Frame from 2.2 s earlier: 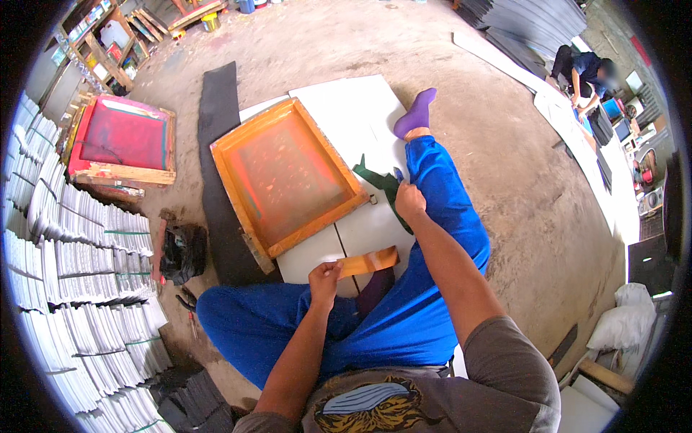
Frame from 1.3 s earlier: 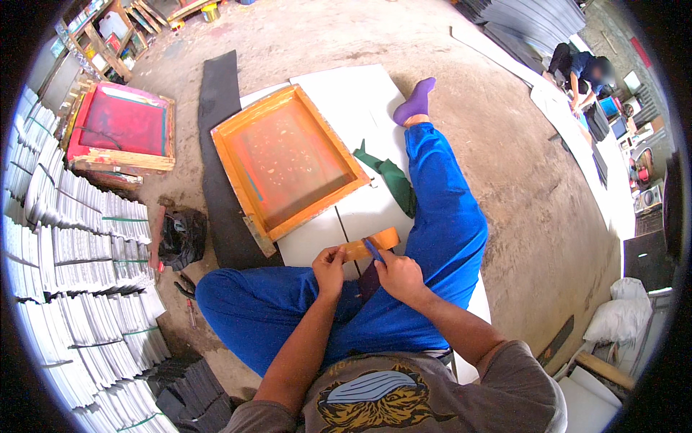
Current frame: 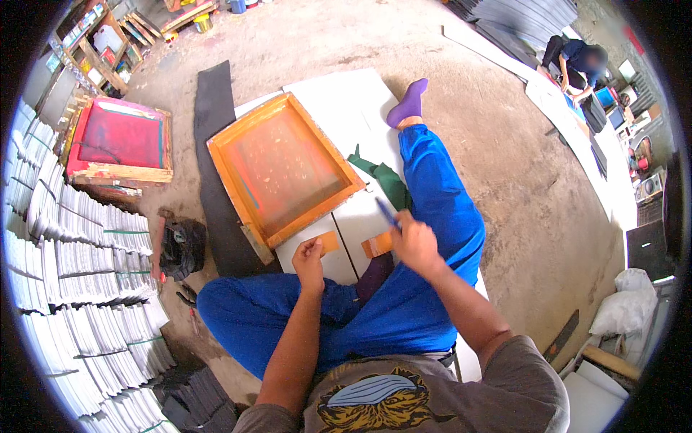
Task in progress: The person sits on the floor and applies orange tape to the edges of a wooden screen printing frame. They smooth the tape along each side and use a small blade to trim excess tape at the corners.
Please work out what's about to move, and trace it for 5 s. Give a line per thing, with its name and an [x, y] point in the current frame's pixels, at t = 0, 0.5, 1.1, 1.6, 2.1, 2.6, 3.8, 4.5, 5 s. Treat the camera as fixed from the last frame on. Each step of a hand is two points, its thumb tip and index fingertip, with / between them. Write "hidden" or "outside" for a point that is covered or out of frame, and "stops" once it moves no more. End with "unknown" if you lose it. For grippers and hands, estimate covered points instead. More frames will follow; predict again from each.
short piece of orange tape: [327, 242] [342, 218] [351, 205] [356, 195] [352, 193] [353, 184] [353, 192] stops
left hand: [320, 240]/[319, 238] [338, 217]/[336, 213] [349, 201]/[347, 199] [345, 182]/[337, 178] [346, 186]/[344, 189] [344, 177]/[342, 180] [345, 189]/[342, 192] stops
right hand: [393, 228]/[399, 222] [372, 206]/[378, 200] [361, 203]/[363, 203] [365, 195]/[367, 197] [360, 194]/[363, 198] [361, 184]/[363, 184] [362, 194]/[367, 193] stops

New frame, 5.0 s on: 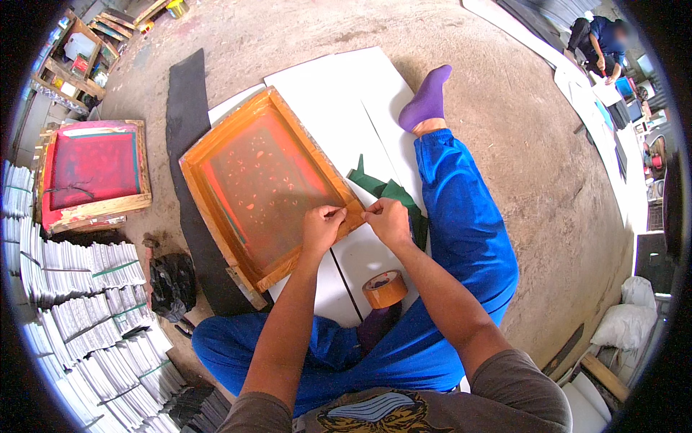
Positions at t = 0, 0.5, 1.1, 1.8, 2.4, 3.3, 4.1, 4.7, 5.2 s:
right hand: [366, 215]/[372, 212] [359, 205]/[373, 200] [357, 201]/[371, 205] [354, 218]/[371, 205] [358, 209]/[373, 207] [410, 230]/[418, 219] [377, 218]/[375, 202] [384, 218]/[366, 203] [379, 220]/[368, 207]

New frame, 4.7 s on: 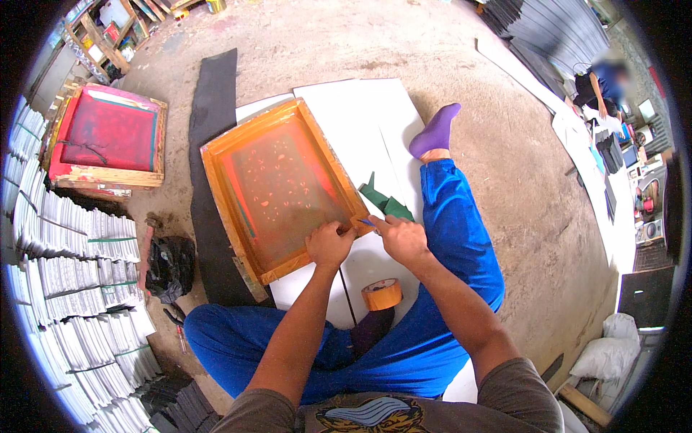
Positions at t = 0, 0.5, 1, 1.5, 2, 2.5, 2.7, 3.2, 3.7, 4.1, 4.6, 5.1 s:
blue utility knife: [369, 223] [364, 222] [362, 221] [362, 221] [375, 196] [405, 211] [405, 211] [404, 211] [404, 210] [403, 210] [404, 209] hidden
left hand: [354, 229]/[340, 229] [354, 230]/[341, 229] [356, 230]/[344, 231] [357, 231]/[345, 232] [354, 230]/[342, 225] [373, 234]/[350, 218] [374, 234]/[350, 217] [373, 228]/[348, 222] [367, 229]/[341, 213] [362, 234]/[350, 222] [362, 233]/[351, 221] [367, 241]/[354, 229]
right hand: [387, 231]/[371, 217] [381, 233]/[372, 220] [379, 230]/[370, 216] [373, 232]/[373, 224] [386, 215]/[383, 191] [402, 228]/[400, 206] [398, 229]/[398, 208] [397, 229]/[395, 209] [398, 230]/[395, 208] [396, 230]/[394, 209] [392, 231]/[398, 206] [378, 220]/[378, 210]

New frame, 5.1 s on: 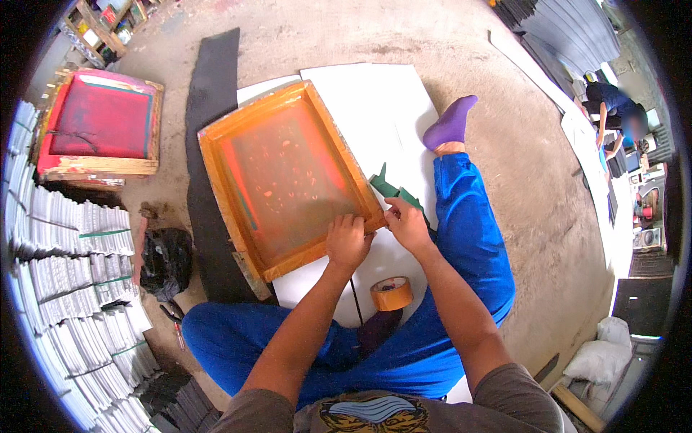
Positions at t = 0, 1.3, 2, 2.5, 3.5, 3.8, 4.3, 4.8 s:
dark green cloth: [397, 194] [397, 194] [397, 194] [397, 194] [397, 194] [397, 194] [397, 194] [414, 202]
left hand: [374, 235]/[361, 222] [369, 247]/[359, 218] [356, 256]/[356, 222] [356, 255]/[356, 221] [297, 234]/[264, 212] [243, 236]/[230, 231] [227, 197]/[215, 181] [343, 250]/[320, 228]
right hand: [387, 214]/[387, 202] [374, 240]/[369, 216] [373, 222]/[375, 198] [367, 198]/[374, 198] [361, 185]/[373, 187] [354, 190]/[367, 186] [356, 212]/[368, 208] [426, 205]/[431, 202]

